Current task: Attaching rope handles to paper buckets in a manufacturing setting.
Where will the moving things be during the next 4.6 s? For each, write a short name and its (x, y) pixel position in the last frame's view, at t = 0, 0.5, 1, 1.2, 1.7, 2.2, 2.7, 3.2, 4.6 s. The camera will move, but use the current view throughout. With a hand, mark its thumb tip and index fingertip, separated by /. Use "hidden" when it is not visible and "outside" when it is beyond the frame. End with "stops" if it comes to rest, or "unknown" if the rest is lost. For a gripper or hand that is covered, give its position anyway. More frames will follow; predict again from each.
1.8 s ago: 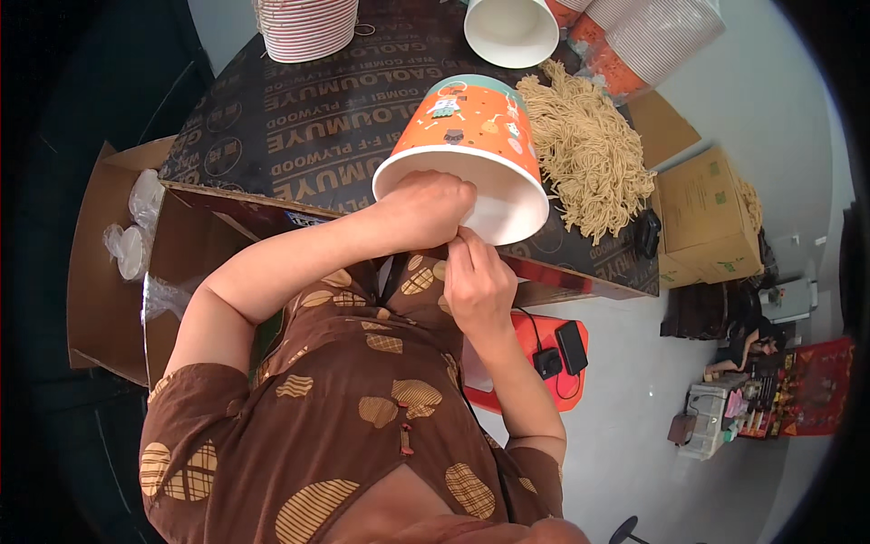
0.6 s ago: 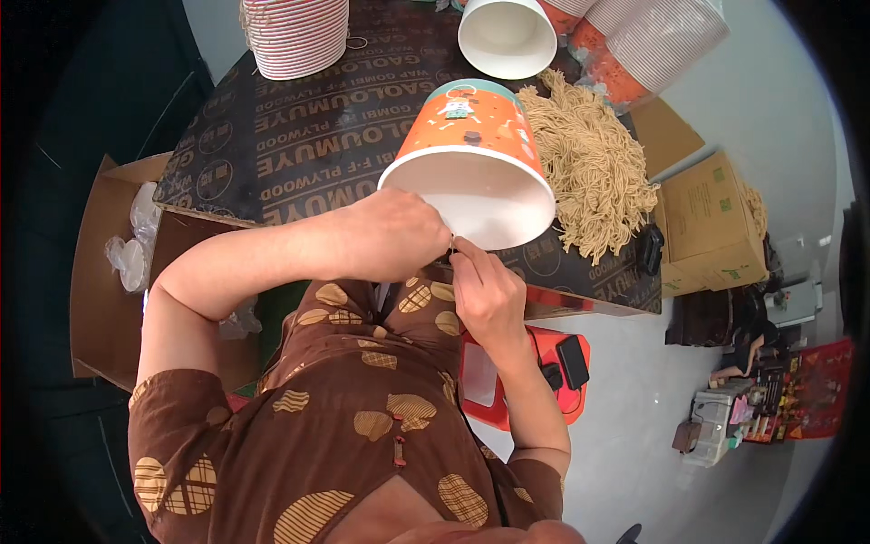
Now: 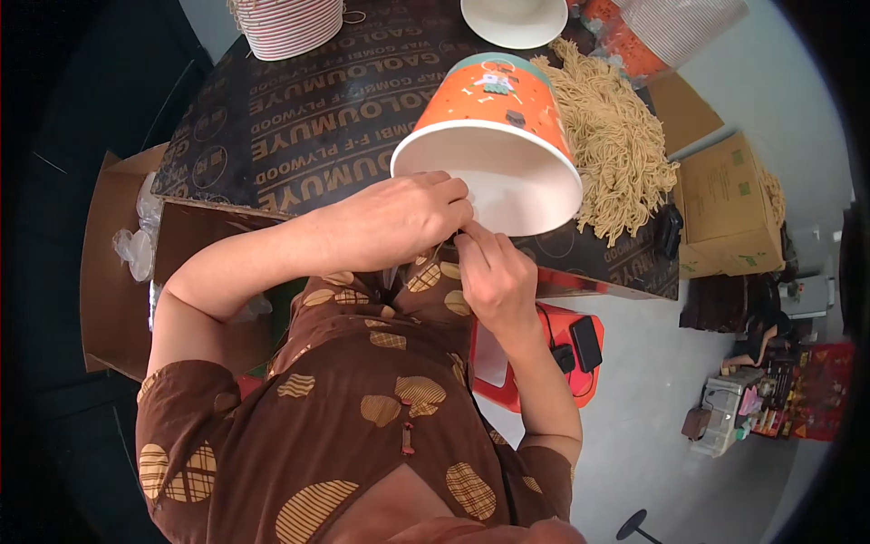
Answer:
orange printed paper bucket: (491, 143) (477, 139) (477, 140) (474, 139) (475, 139) (479, 142) (477, 143) (464, 142) (470, 139)
left hand: (439, 227)/(451, 219) (419, 259)/(434, 250) (427, 257)/(426, 247) (428, 256)/(435, 247) (426, 262)/(423, 248) (463, 214)/(457, 210) (462, 199)/(463, 190) stops

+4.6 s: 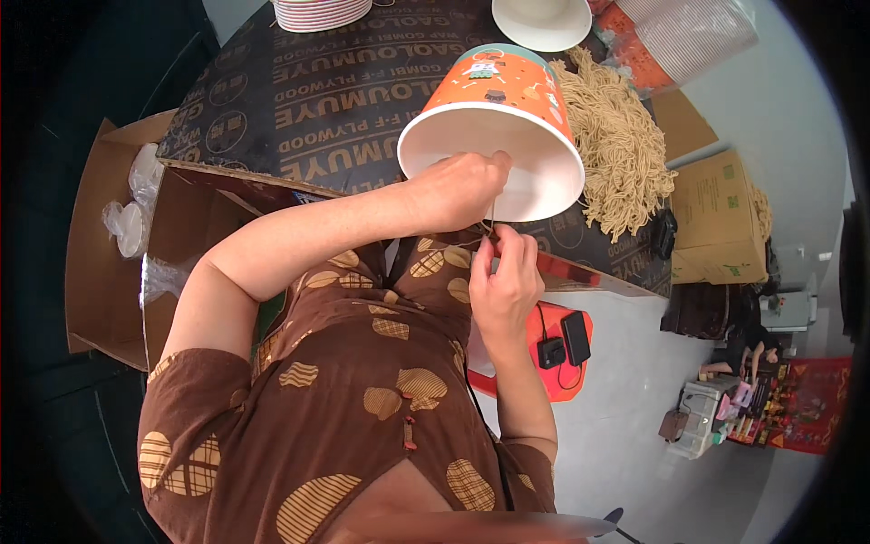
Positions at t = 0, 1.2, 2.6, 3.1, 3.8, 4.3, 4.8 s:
left hand: (479, 188)/(485, 178) (477, 188)/(499, 163) (472, 197)/(469, 197) (470, 199)/(470, 198) (461, 203)/(467, 191) (459, 199)/(469, 192) (454, 202)/(474, 186)
right hand: (489, 241)/(499, 229) (490, 209)/(494, 212) (479, 242)/(492, 235) (482, 229)/(492, 228) (480, 229)/(490, 224) (478, 230)/(487, 232) (472, 232)/(481, 232)

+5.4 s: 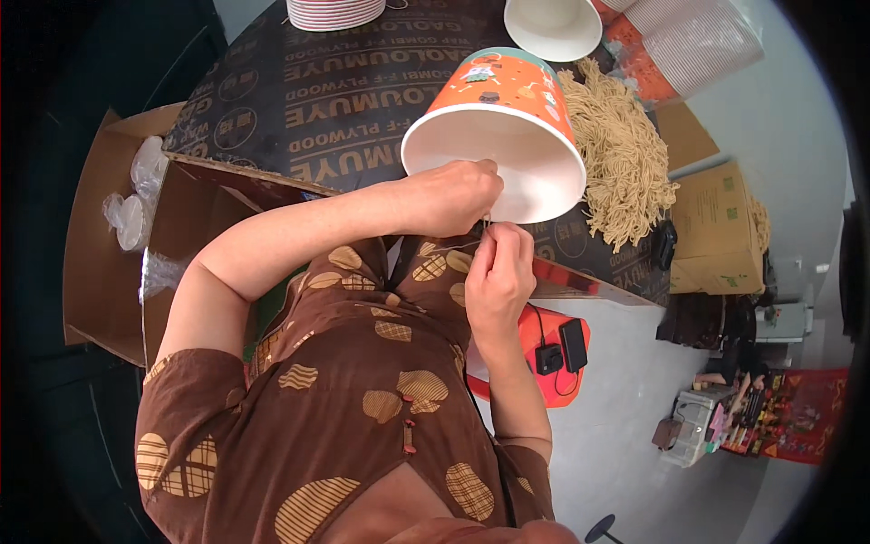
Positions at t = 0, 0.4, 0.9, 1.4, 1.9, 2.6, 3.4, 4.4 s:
orange printed paper bucket: (498, 133) (494, 130) (498, 152) stops
tan twine rope handle: (487, 223) (482, 231) (490, 249) (489, 249) (483, 249) (482, 247) (485, 240) (482, 237)
left hand: (480, 206)/(476, 204) (478, 204)/(477, 206) (483, 236)/(476, 237) (481, 243)/(474, 242) (470, 239)/(471, 238) (467, 239)/(462, 239) stops
right hand: (488, 235)/(494, 225) (494, 228)/(498, 225) (499, 254)/(500, 253) (491, 260)/(486, 263) (492, 250)/(495, 251) (484, 246)/(492, 243) (479, 250)/(489, 238) (481, 245)/(488, 234)

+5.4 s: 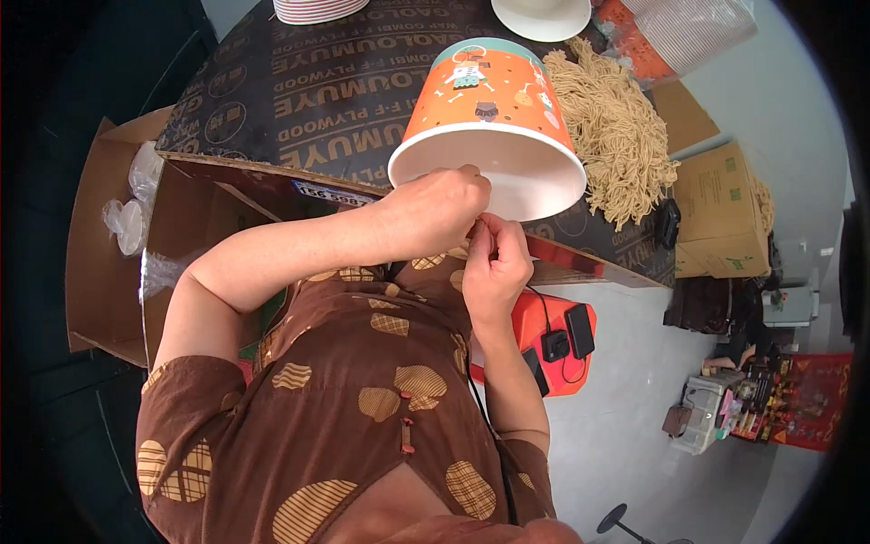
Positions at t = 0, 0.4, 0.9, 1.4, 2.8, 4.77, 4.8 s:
tan twine rope handle: (476, 224) (471, 218) (472, 224) (472, 228) (472, 235) (458, 242) (462, 235)
left hand: (462, 212)/(462, 207) (451, 241)/(450, 233) (460, 228)/(461, 221) (454, 223)/(452, 218) (442, 236)/(450, 213) (444, 216)/(454, 201) (444, 216)/(451, 202)
right hand: (480, 225)/(481, 218) (482, 225)/(482, 216) (474, 231)/(475, 222) (475, 238)/(483, 228) (488, 256)/(492, 257) (456, 263)/(462, 260) (458, 264)/(464, 260)

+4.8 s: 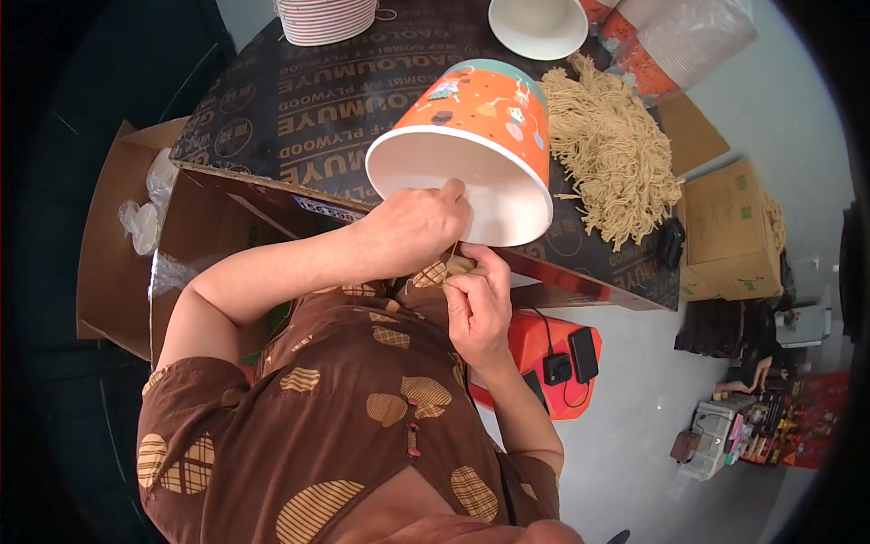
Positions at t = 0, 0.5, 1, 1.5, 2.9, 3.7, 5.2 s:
orange printed paper bucket: (466, 151) (464, 142) (333, 93) (427, 97) (437, 144) (426, 130) (448, 121)
tan twine rope handle: (453, 253) (454, 221) (398, 169) (407, 182) (416, 228) (372, 249) (403, 234)
left hand: (436, 234)/(442, 220) (522, 276)/(558, 244) (273, 72)/(265, 62) (349, 127)/(374, 135) (372, 163)/(390, 170) (368, 170)/(383, 178) (408, 211)/(387, 235)
right hand: (449, 281)/(454, 278) (434, 284)/(434, 273) (416, 294)/(410, 292) (448, 305)/(447, 299) (530, 283)/(546, 246) (480, 266)/(522, 207) (417, 244)/(439, 187)

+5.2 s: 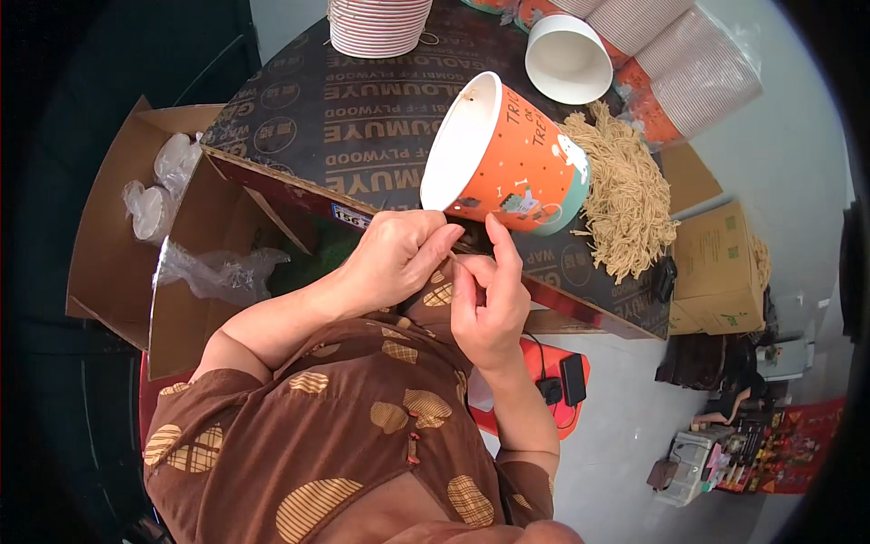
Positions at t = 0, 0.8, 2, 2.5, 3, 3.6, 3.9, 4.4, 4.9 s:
orange printed paper bucket: (502, 158) (509, 120) (542, 112) (544, 150) (541, 159) (540, 177) (539, 191) (557, 217) (559, 226)
tan twine rope handle: (450, 253) (436, 181) (458, 201) (446, 168) (444, 176) (438, 181) (436, 188) (454, 208) (454, 226)
left hand: (458, 233)/(433, 253) (449, 218)/(435, 224) (491, 121)/(490, 118) (494, 220)/(486, 215) (485, 237)/(491, 228) (508, 239)/(522, 223) (512, 264)/(519, 252) (512, 281)/(529, 253) (507, 283)/(528, 268)
right hand: (458, 263)/(491, 215) (458, 240)/(463, 232) (504, 245)/(517, 237) (527, 239)/(540, 238) (523, 238)/(535, 236) (524, 259)/(536, 254) (523, 275)/(532, 274) (523, 293)/(519, 287) (531, 290)/(519, 285)

